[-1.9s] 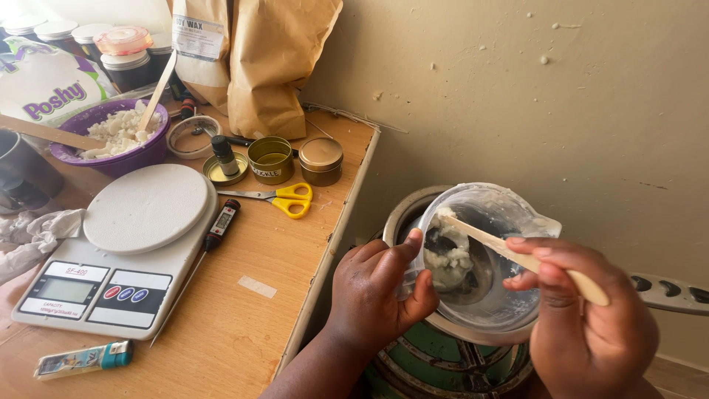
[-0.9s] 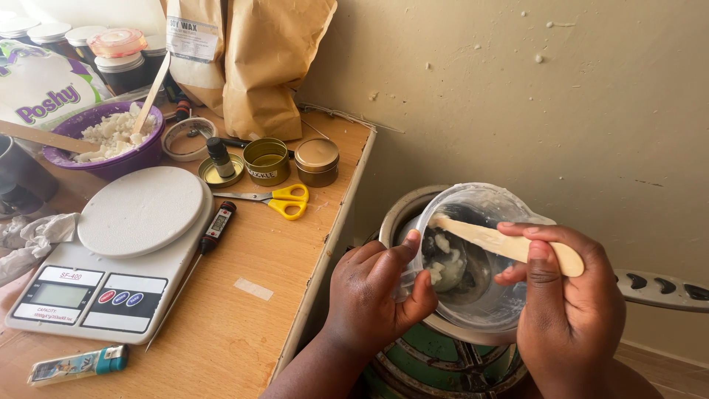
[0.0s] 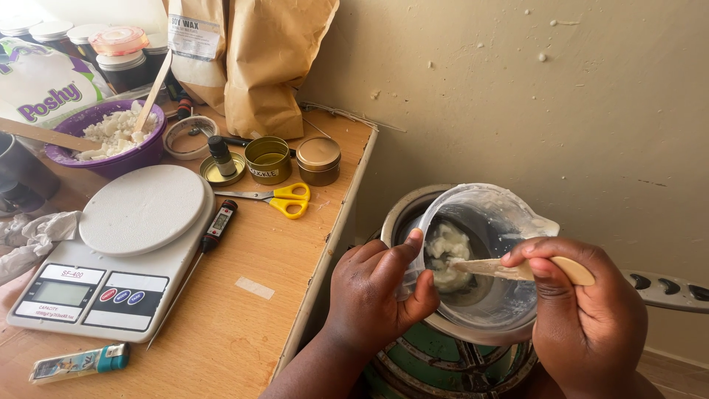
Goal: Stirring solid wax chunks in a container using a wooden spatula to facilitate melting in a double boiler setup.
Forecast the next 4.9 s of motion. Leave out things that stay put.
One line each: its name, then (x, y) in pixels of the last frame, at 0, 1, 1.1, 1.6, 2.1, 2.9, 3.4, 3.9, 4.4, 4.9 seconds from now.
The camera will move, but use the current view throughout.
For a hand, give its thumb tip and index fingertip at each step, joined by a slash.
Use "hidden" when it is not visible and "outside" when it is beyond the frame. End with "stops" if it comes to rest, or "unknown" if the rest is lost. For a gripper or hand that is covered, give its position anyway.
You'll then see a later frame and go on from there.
wooden spatula: (518, 269) (511, 259) (513, 257) (494, 272) (505, 261) (516, 265) (526, 268) (523, 272) (537, 271) (566, 273)
right hand: (544, 253)/(529, 254) (519, 257)/(505, 255) (527, 261)/(509, 259) (518, 267)/(496, 260) (525, 266)/(503, 257) (549, 254)/(532, 254) (560, 248)/(543, 253) (559, 244)/(537, 253) (583, 239)/(557, 245) (623, 245)/(599, 253)

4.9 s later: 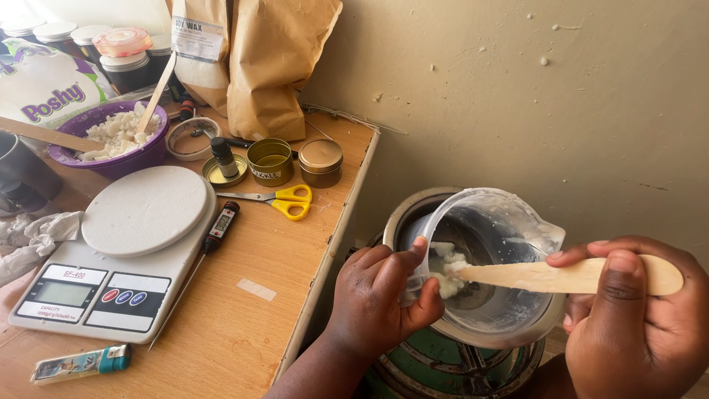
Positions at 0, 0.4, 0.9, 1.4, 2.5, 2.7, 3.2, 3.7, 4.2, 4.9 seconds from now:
wooden spatula: (568, 276) (529, 281) (513, 264) (507, 272) (520, 257) (525, 258) (508, 269) (520, 261) (501, 263) (508, 258)
left hand: (434, 278)/(424, 246) (434, 279)/(423, 245) (429, 271)/(422, 244) (433, 274)/(422, 244) (426, 265)/(417, 243) (428, 268)/(420, 241) (431, 271)/(421, 244) (424, 263)/(418, 239) stops
right hand: (625, 249)/(600, 257) (558, 255)/(537, 262) (531, 264)/(507, 259) (540, 260)/(522, 264) (552, 256)/(531, 255) (552, 255)/(536, 251) (544, 249)/(523, 250) (547, 261)/(519, 255) (543, 260)/(522, 254) (532, 269)/(503, 255)

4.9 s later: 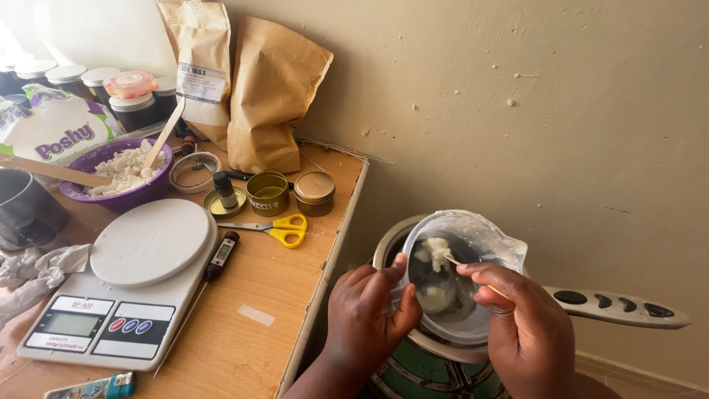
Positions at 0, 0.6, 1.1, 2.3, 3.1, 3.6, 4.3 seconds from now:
wooden spatula: (481, 278) (473, 283) (487, 267) (473, 288) (466, 284) (480, 262) (476, 264)
right hand: (501, 287)/(476, 276) (502, 265)/(480, 272) (511, 267)/(493, 259) (502, 271)/(479, 271) (499, 272)/(479, 270) (515, 270)/(496, 260) (513, 277)/(490, 267)

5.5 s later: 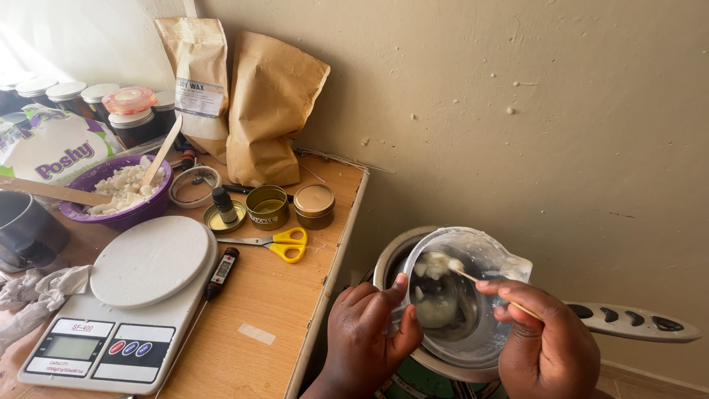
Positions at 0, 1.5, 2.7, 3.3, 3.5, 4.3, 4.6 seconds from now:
wooden spatula: (494, 292) (469, 311) (479, 316) (481, 311) (490, 310) (485, 310) (488, 288)
right hand: (533, 299)/(505, 292) (476, 302)/(474, 283) (499, 294)/(485, 289) (504, 296)/(490, 294) (509, 296)/(498, 294) (516, 290)/(497, 287) (518, 296)/(498, 284)

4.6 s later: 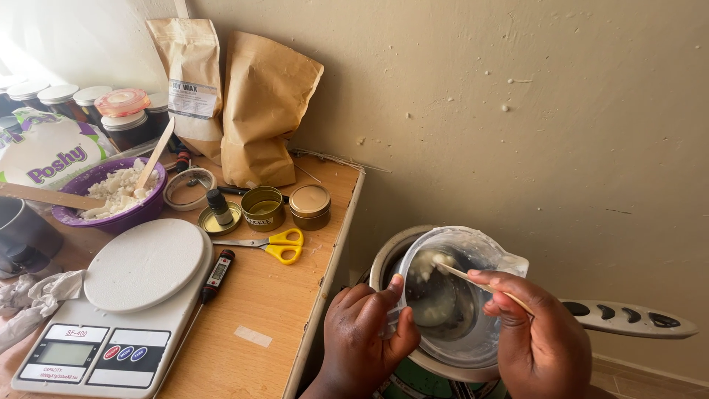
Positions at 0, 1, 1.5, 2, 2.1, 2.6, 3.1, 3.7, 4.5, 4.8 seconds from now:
wooden spatula: (484, 287) (481, 283) (484, 306) (466, 297) (469, 307) (475, 284) (484, 298) (486, 284) (484, 217) (515, 183)
left hand: (407, 307)/(402, 284) (412, 311)/(404, 289) (410, 311)/(403, 286) (410, 310)/(402, 285) (410, 309)/(402, 283) (408, 307)/(401, 283) (410, 308)/(403, 285) (400, 304)/(389, 290) (390, 297)/(386, 275) (395, 300)/(391, 281)
right hand: (514, 295)/(494, 284) (509, 292)/(485, 279) (506, 291)/(492, 284) (493, 295)/(476, 288) (496, 294)/(479, 290) (503, 300)/(476, 282) (509, 289)/(492, 285) (531, 262)/(515, 259) (499, 182)/(492, 183) (537, 138)/(532, 144)

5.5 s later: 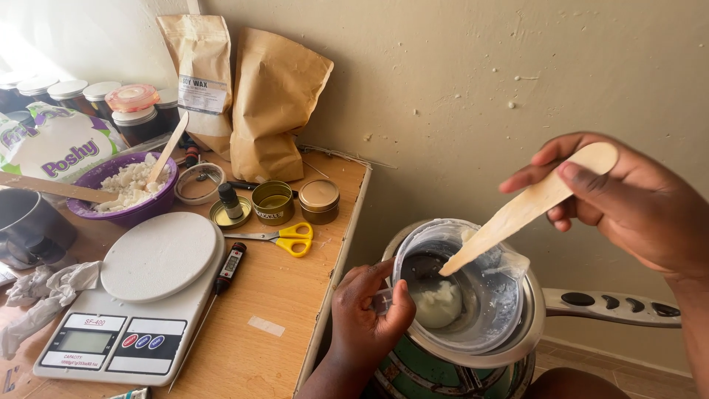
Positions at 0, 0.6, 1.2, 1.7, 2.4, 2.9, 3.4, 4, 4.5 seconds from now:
wooden spatula: (528, 207) (476, 237) (485, 221) (551, 172) (578, 239) (575, 224) (539, 201) (504, 261) (482, 310)
left hand: (401, 286)/(399, 264) (401, 285)/(400, 264) (411, 290)/(408, 271) (408, 289)/(404, 273) (405, 285)/(396, 271) (405, 285)/(403, 272) (406, 285)/(403, 278) (407, 288)/(404, 276) (415, 296)/(410, 275)
right hand: (567, 170)/(540, 173) (494, 191)/(483, 205) (508, 182)/(496, 194) (593, 128)/(586, 141) (626, 210)/(612, 200) (605, 200)/(594, 206) (566, 178)/(564, 184) (528, 249)/(504, 242) (501, 310)/(479, 311)

